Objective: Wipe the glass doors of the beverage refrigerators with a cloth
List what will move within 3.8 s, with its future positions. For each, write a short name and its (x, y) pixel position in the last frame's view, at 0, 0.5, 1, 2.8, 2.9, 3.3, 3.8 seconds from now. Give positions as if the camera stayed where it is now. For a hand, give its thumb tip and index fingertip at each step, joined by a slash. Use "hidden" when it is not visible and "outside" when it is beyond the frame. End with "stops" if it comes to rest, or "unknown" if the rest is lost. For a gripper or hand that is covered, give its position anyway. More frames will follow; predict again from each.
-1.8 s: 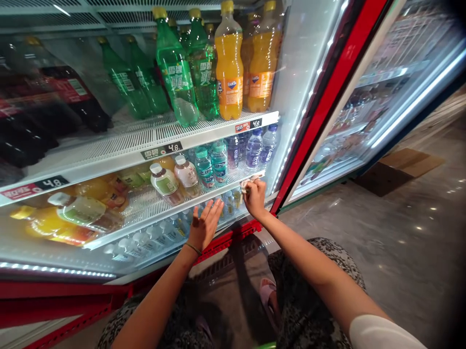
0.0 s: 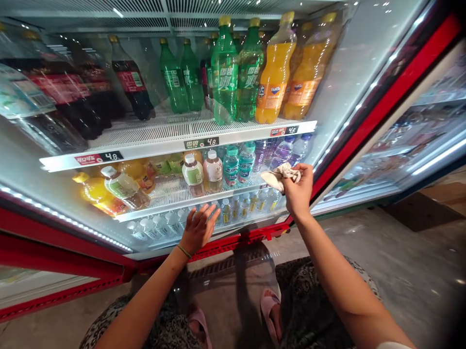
crumpled off-white cloth: (282, 175) (241, 196) (252, 182) hidden (245, 204) (310, 183) (300, 182)
left hand: (213, 224)/(220, 211) (217, 214)/(225, 200) (214, 210)/(222, 198) (226, 209)/(234, 198) (228, 209)/(237, 198) (237, 207)/(246, 195) (243, 203)/(253, 190)
right hand: (286, 175)/(293, 169) (238, 204)/(235, 199) (252, 187)/(248, 181) unknown

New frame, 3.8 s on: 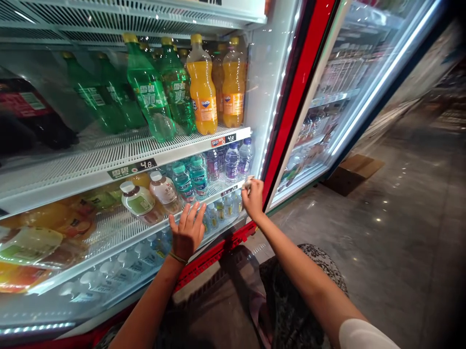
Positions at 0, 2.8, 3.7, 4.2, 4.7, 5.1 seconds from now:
crumpled off-white cloth: (249, 184) (233, 225) (194, 222) (178, 244) (143, 215) (142, 276)
left hand: (201, 220)/(205, 206) (194, 252)/(202, 237) (156, 262)/(164, 246) (125, 275)/(133, 256) (100, 286)/(108, 266) (81, 302)/(90, 278)
right hand: (244, 191)/(242, 188) (237, 220)/(237, 218) (198, 226)/(191, 221) (178, 253)/(173, 256) (145, 235)/(131, 235) (153, 286)/(143, 289)

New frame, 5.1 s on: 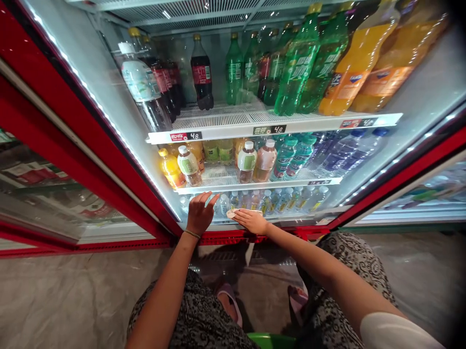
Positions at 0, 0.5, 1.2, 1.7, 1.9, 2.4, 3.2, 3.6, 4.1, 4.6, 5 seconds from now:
crumpled off-white cloth: (233, 213) (227, 180) (189, 159) (167, 193) (163, 181) (182, 212) (204, 220) (219, 132) (227, 219) (236, 180) (231, 194)
left hand: (209, 206)/(218, 195) (193, 209)/(200, 196) (172, 216)/(176, 202) (162, 225)/(164, 211) (159, 225)/(161, 211) (158, 227)/(160, 213) (173, 223)/(177, 208) (182, 213)/(186, 200) (208, 214)/(217, 202) (214, 208)/(222, 196) (206, 213)/(212, 200)
right hand: (240, 224)/(232, 222) (225, 196)/(216, 188) (193, 180)/(175, 171) (181, 204)/(164, 200) (173, 197)/(154, 190) (193, 218)/(181, 216) (215, 225)/(205, 225) (224, 157)/(209, 144) (237, 224)/(229, 223) (241, 194)/(229, 189) (231, 202)/(224, 198)

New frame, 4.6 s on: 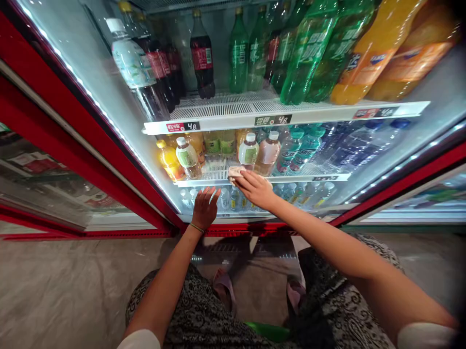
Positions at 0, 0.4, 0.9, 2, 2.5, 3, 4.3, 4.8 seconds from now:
crumpled off-white cloth: (236, 174) (230, 188) (223, 191) (285, 201) (366, 176) (354, 174) (271, 208) (267, 188)
left hand: (213, 202)/(220, 190) (205, 206)/(210, 194) (199, 204)/(203, 191) (243, 204)/(254, 194) (270, 194)/(284, 184) (276, 196)/(293, 186) (250, 204)/(262, 199) (239, 202)/(250, 195)
right hand: (241, 189)/(228, 183) (230, 196)/(223, 192) (230, 195)/(224, 188) (296, 194)/(293, 187) (351, 182)/(380, 172) (354, 177)/(351, 171) (271, 215)/(264, 213) (269, 194)/(262, 189)

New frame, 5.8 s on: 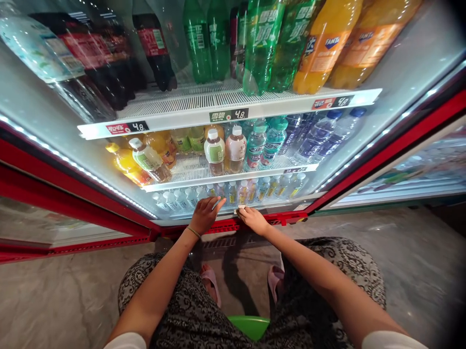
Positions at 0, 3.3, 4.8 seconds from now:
crumpled off-white cloth: (240, 210) (256, 210) (312, 179)
left hand: (216, 208)/(226, 199) (238, 207)/(248, 202) (234, 200)/(246, 193)
right hand: (242, 213)/(236, 213) (262, 197)/(259, 196) (306, 183)/(312, 176)

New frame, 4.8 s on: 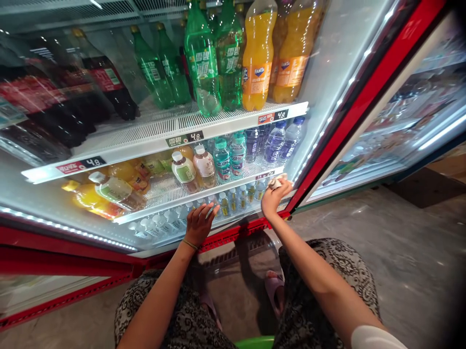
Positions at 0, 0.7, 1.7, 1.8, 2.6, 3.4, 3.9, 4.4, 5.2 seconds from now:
crumpled off-white cloth: (277, 182) (299, 165) (220, 165) (224, 176) (309, 102) (335, 102) (327, 145) (329, 143) (271, 162)
left hand: (210, 215)/(219, 207) (206, 209)/(213, 197) (181, 152)/(177, 126) (180, 151)/(176, 125) (186, 159)/(186, 134) (245, 166)/(258, 146) (252, 183)/(265, 167) (245, 185)/(254, 171) (240, 184)/(249, 171)
right hand: (273, 187)/(276, 179) (285, 178)/(292, 162) (226, 169)/(215, 168) (229, 179)/(219, 180) (298, 130)/(293, 106) (320, 124)/(318, 107) (319, 155)/(327, 144) (309, 157)/(317, 138) (272, 170)/(264, 159)

